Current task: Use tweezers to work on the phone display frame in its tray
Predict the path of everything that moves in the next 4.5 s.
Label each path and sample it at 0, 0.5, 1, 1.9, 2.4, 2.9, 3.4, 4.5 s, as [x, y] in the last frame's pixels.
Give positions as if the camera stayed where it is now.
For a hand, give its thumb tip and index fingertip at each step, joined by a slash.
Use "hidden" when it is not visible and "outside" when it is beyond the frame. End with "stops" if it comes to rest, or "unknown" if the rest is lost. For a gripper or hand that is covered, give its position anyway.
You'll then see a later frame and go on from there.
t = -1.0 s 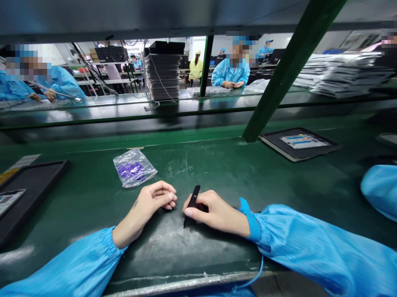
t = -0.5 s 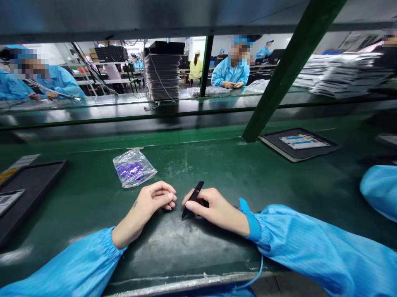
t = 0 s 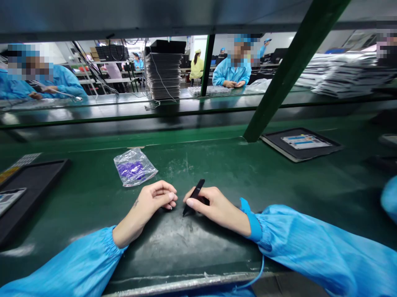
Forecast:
right hand: [185, 200]/[184, 205] [184, 200]/[184, 204] [183, 210]/[187, 213] [183, 209]/[186, 214] [185, 209]/[187, 213] [186, 200]/[184, 204] [185, 203]/[181, 205] [184, 204]/[179, 206]

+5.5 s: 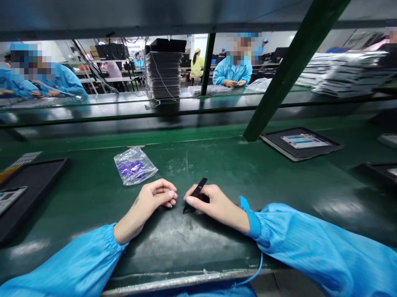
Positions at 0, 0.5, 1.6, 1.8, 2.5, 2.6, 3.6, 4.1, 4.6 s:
black tweezers: [195, 195] [194, 196] [194, 196] [194, 198] [194, 205] [194, 205] [228, 170] [201, 238] [222, 243]
black tray: [383, 176] [383, 176] [383, 176] [383, 176] [383, 176] [383, 176] [258, 167] [183, 201] [182, 230]
phone display frame: [393, 172] [393, 172] [393, 172] [393, 172] [393, 172] [393, 172] [255, 162] [178, 192] [181, 221]
left hand: [179, 192]/[176, 190] [178, 192]/[175, 191] [178, 193]/[176, 191] [178, 193]/[175, 191] [179, 193]/[175, 191] [179, 193]/[175, 192] [176, 187]/[173, 186] [165, 175]/[164, 173] [168, 178]/[167, 177]
right hand: [185, 198]/[185, 203] [185, 200]/[180, 201] [184, 199]/[180, 201] [184, 203]/[179, 201] [184, 212]/[178, 207] [184, 212]/[178, 207] [221, 170]/[225, 165] [203, 244]/[194, 247] [215, 237]/[199, 233]

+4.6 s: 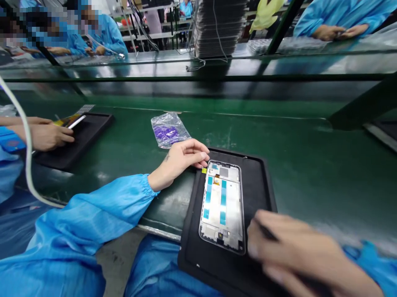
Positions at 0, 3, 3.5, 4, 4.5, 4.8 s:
black tweezers: [282, 252] hidden hidden [250, 262] [271, 135] [249, 141]
black tray: [228, 216] [225, 225] stops
phone display frame: [223, 205] hidden hidden [227, 197] [221, 204] [221, 204]
left hand: [210, 154]/[208, 152] [203, 147]/[202, 145] [203, 146]/[202, 145] [202, 147]/[202, 145] [211, 156]/[212, 153] [212, 158]/[214, 157]

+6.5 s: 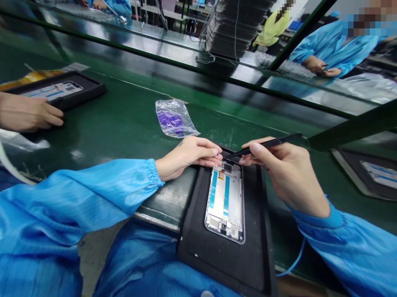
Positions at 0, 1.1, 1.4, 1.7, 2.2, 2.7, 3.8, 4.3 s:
black tweezers: [263, 146] [264, 147] [265, 147] [265, 147] [265, 146] [262, 147] [259, 147] [258, 159]
left hand: [220, 151]/[222, 151] [223, 153]/[224, 148] [221, 151]/[222, 146] [220, 152]/[222, 146] [221, 157]/[224, 150] [219, 158]/[223, 153] [221, 158]/[224, 153] [214, 157]/[223, 155]
right hand: [246, 143]/[244, 148] [246, 143]/[243, 146] [248, 142]/[243, 145] [249, 141]/[243, 144] [249, 142]/[245, 144] [246, 143]/[243, 145] [243, 145]/[241, 149] [243, 156]/[240, 156]

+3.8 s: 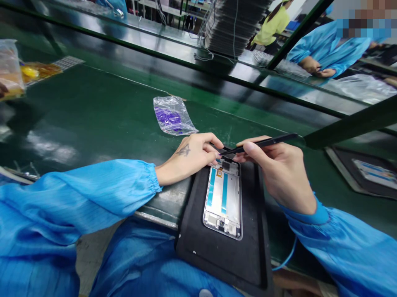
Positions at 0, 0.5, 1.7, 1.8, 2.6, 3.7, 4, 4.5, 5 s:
black tweezers: [258, 144] [257, 156] [253, 165] [254, 164] [246, 172] [270, 147] [277, 144] [282, 143] [286, 143]
left hand: [219, 155]/[222, 150] [213, 154]/[222, 152] [219, 153]/[219, 155] [219, 153]/[219, 155] [219, 153]/[218, 156] [220, 154]/[219, 157] [222, 156]/[219, 160] [226, 158]/[223, 160] [233, 155]/[226, 159]
right hand: [242, 142]/[240, 147] [242, 154]/[239, 154] [236, 164]/[234, 158] [237, 163]/[234, 158] [231, 168]/[232, 163] [257, 142]/[251, 145] [266, 138]/[260, 141] [270, 137]/[264, 141] [274, 137]/[266, 140]

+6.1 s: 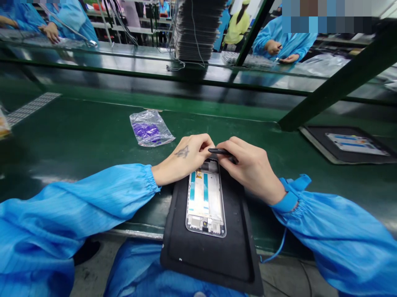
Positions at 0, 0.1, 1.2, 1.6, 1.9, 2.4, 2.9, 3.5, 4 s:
black tweezers: [222, 152] [220, 154] [225, 150] [235, 139] [263, 129] [236, 150] [232, 150] [236, 148] [254, 142]
left hand: [211, 149]/[211, 154] [210, 150]/[211, 156] [211, 149]/[210, 156] [207, 152]/[207, 156] [207, 158]/[207, 163] [197, 150]/[200, 154] [198, 151]/[200, 156] [206, 165]/[205, 164] [213, 156]/[210, 162]
right hand: [222, 153]/[218, 155] [222, 155]/[217, 156] [218, 153]/[220, 158] [223, 142]/[219, 146] [239, 128]/[234, 135] [219, 154]/[219, 160] [218, 153]/[221, 162] [220, 148]/[221, 155] [234, 141]/[229, 150]

